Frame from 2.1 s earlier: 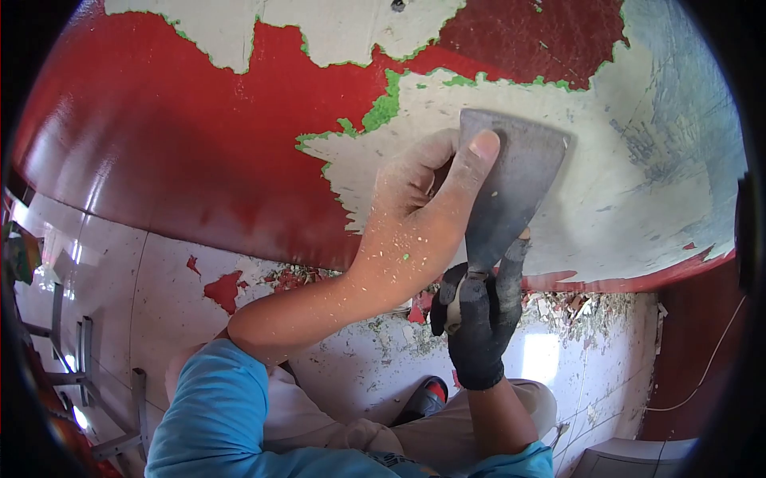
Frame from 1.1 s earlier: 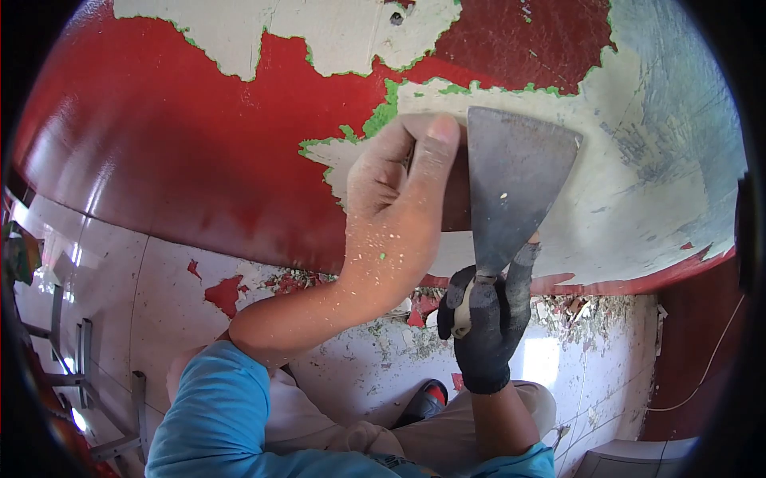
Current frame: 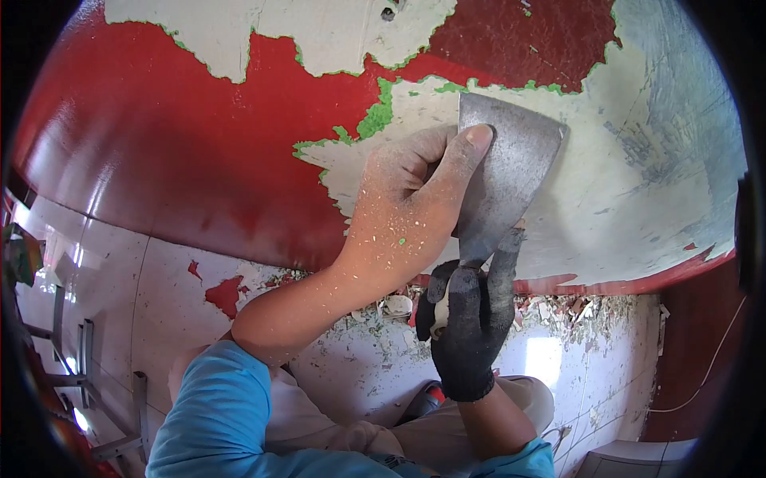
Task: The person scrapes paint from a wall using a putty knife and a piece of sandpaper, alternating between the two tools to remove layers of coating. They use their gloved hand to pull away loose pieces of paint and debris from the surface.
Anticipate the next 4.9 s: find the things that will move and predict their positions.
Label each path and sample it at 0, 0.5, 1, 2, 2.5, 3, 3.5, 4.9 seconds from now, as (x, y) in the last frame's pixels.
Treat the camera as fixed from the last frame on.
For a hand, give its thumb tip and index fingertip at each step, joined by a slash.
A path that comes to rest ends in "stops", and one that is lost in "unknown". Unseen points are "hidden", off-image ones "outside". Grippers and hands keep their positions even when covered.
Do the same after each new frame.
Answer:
metal putty knife with cream handle: (492, 200) (464, 167) (511, 229) (495, 198) (495, 197) (493, 195) (493, 196) (499, 156)
left hand: (479, 139)/(481, 178) (445, 91)/(449, 123) (459, 98)/(498, 148) (483, 136)/(488, 167) (480, 138)/(489, 160) (479, 138)/(481, 158) (480, 139)/(481, 180) (483, 79)/(487, 110)
right hand: (459, 276)/(501, 222) (432, 254)/(493, 194) (470, 305)/(516, 250) (467, 274)/(511, 217) (463, 271)/(504, 216) (464, 269)/(503, 216) (465, 267)/(500, 214) (467, 246)/(514, 187)

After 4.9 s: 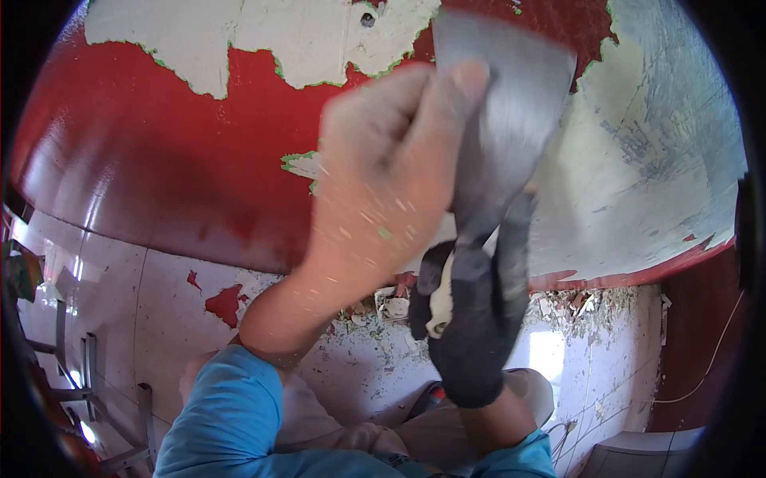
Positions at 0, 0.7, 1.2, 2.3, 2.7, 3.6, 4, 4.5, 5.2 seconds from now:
metal putty knife with cream handle: (491, 161) (502, 207) (511, 205) (521, 199) (523, 195) (558, 209) (572, 208) (563, 206) (569, 201)
piece of reddish-brown sandpaper: hidden hidden hidden hidden hidden (516, 219) (537, 230) stops
left hand: (471, 83)/(476, 114) (501, 154)/(494, 186) (510, 153)/(498, 177) (513, 148)/(490, 196) (525, 151)/(509, 168) (543, 172)/(534, 203) (573, 176)/(551, 212) (565, 159)/(554, 203) (570, 155)/(552, 202)
right hand: (460, 256)/(508, 191) (466, 281)/(508, 229) (478, 280)/(520, 226) (476, 281)/(513, 233) (476, 277)/(518, 223) (542, 279)/(570, 222) (553, 284)/(574, 226) (532, 285)/(564, 230) (534, 280)/(566, 223)

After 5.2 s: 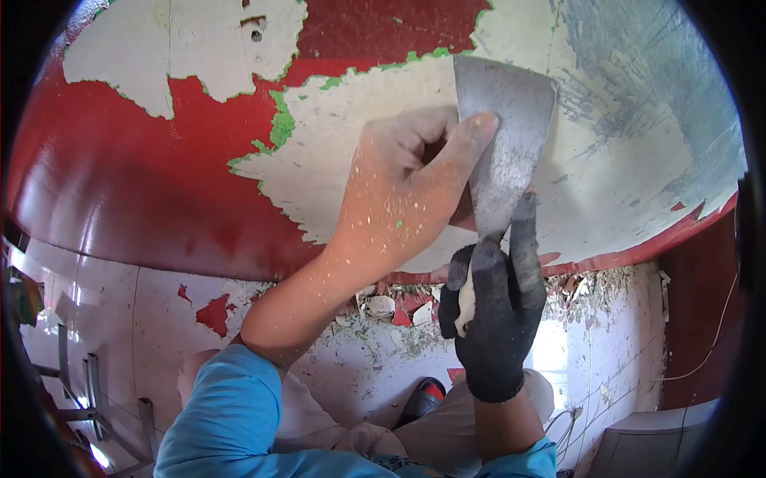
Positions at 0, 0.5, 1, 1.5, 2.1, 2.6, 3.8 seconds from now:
metal putty knife with cream handle: (503, 168) (514, 170) (526, 159) (515, 151) (527, 170) (474, 164) (404, 195)
piece of reddish-brown sandpaper: (462, 201) (475, 203) (479, 191) (486, 195) (502, 216) (452, 219) (373, 245)
left hand: (485, 117)/(478, 170) (498, 123)/(490, 170) (481, 116)/(459, 172) (495, 119)/(499, 139) (504, 156)/(509, 184) (438, 144)/(459, 163) (352, 153)/(389, 186)
right hand: (480, 257)/(513, 195) (499, 256)/(527, 196) (540, 256)/(551, 201) (517, 243)/(536, 205) (546, 243)/(554, 207) (517, 245)/(521, 193) (407, 283)/(440, 200)

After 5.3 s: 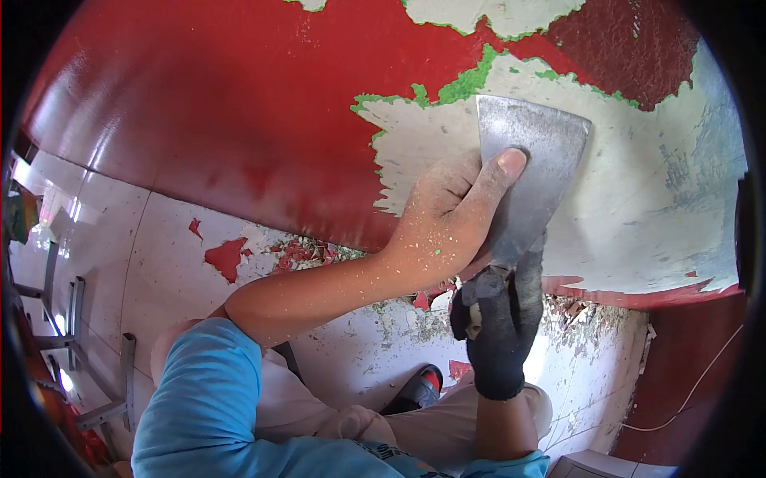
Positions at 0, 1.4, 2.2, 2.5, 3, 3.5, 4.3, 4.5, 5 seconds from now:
metal putty knife with cream handle: (521, 203) (497, 193) (491, 169) (469, 170) (454, 160) (481, 150) (483, 171) (479, 171) (484, 151)
piece of reddish-brown sandpaper: (476, 258) (439, 251) hidden hidden hidden (411, 216) (418, 224) (420, 226) (424, 231)
left hand: (514, 149)/(519, 198) (502, 136)/(474, 200) (503, 112)/(466, 162) (493, 109)/(449, 156) (489, 115)/(423, 150) (507, 91)/(444, 139) (507, 117)/(456, 162) (504, 117)/(462, 160) (515, 90)/(456, 141)
right hand: (484, 281)/(524, 226) (443, 262)/(447, 236) (437, 241)/(432, 232) (403, 232)/(400, 221) (390, 229)/(404, 185) (415, 223)/(411, 202) (424, 243)/(426, 218) (423, 243)/(430, 211) (442, 227)/(448, 174)

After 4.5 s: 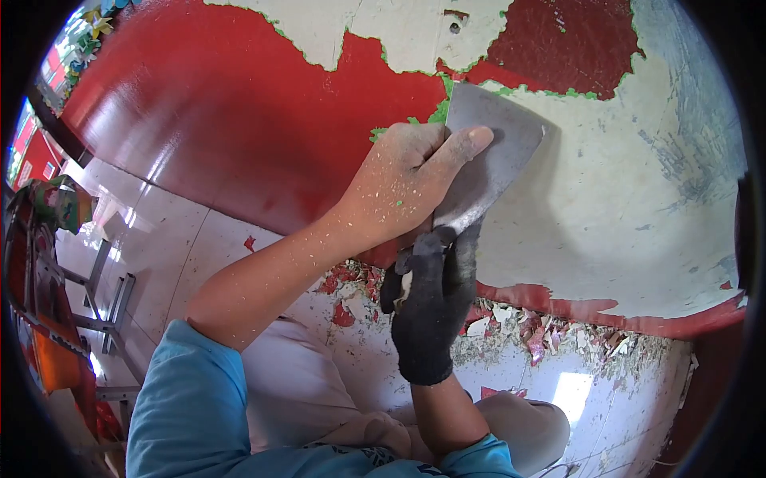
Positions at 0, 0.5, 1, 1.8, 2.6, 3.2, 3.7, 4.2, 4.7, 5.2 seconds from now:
metal putty knife with cream handle: (470, 183) (469, 164) (479, 183) (478, 175) (468, 184) (525, 184) (504, 172) (543, 161) (484, 172) (487, 194)
piece of reddish-brown sandpaper: (415, 224) (418, 227) (423, 227) (430, 226) hidden hidden (445, 221) (432, 230) (440, 220) (445, 161)
left hand: (480, 134)/(458, 175) (475, 111)/(445, 158) (475, 135)/(460, 168) (470, 128)/(468, 158) (486, 135)/(444, 159) (526, 150)/(504, 165) (436, 136)/(445, 196) (427, 162)/(433, 210) (415, 152)/(437, 197) (488, 138)/(476, 160)
right hand: (428, 245)/(436, 219) (439, 229)/(452, 189) (430, 248)/(434, 221) (444, 241)/(452, 208) (430, 235)/(434, 201) (476, 242)/(484, 215) (496, 239)/(514, 193) (503, 241)/(530, 196) (467, 249)/(477, 203) (440, 256)/(490, 220)

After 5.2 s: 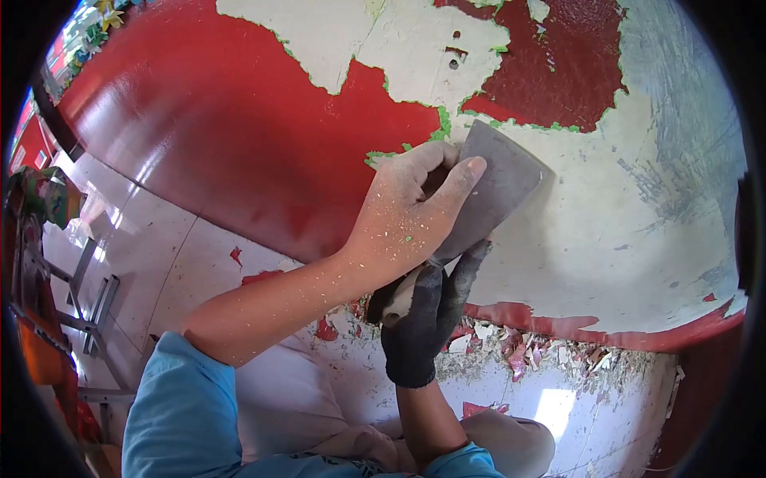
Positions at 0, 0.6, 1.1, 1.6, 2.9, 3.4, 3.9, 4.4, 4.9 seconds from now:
metal putty knife with cream handle: (473, 216) (468, 214) (472, 207) (493, 218) (496, 219) (490, 218) stops
left hand: (477, 166)/(464, 185) (471, 157)/(455, 192) (478, 145)/(464, 174) (496, 169)/(493, 204) (492, 168)/(486, 208) (495, 156)/(490, 200) (491, 153)/(474, 200) (496, 155)/(477, 199) (491, 152)/(471, 201)
right hand: (427, 274)/(474, 241) (422, 271)/(469, 240) (414, 264)/(446, 232) (427, 271)/(464, 248) (449, 277)/(483, 251) (446, 276)/(481, 243) (452, 271)/(491, 242) (448, 271)/(473, 238) (456, 273)/(489, 239)

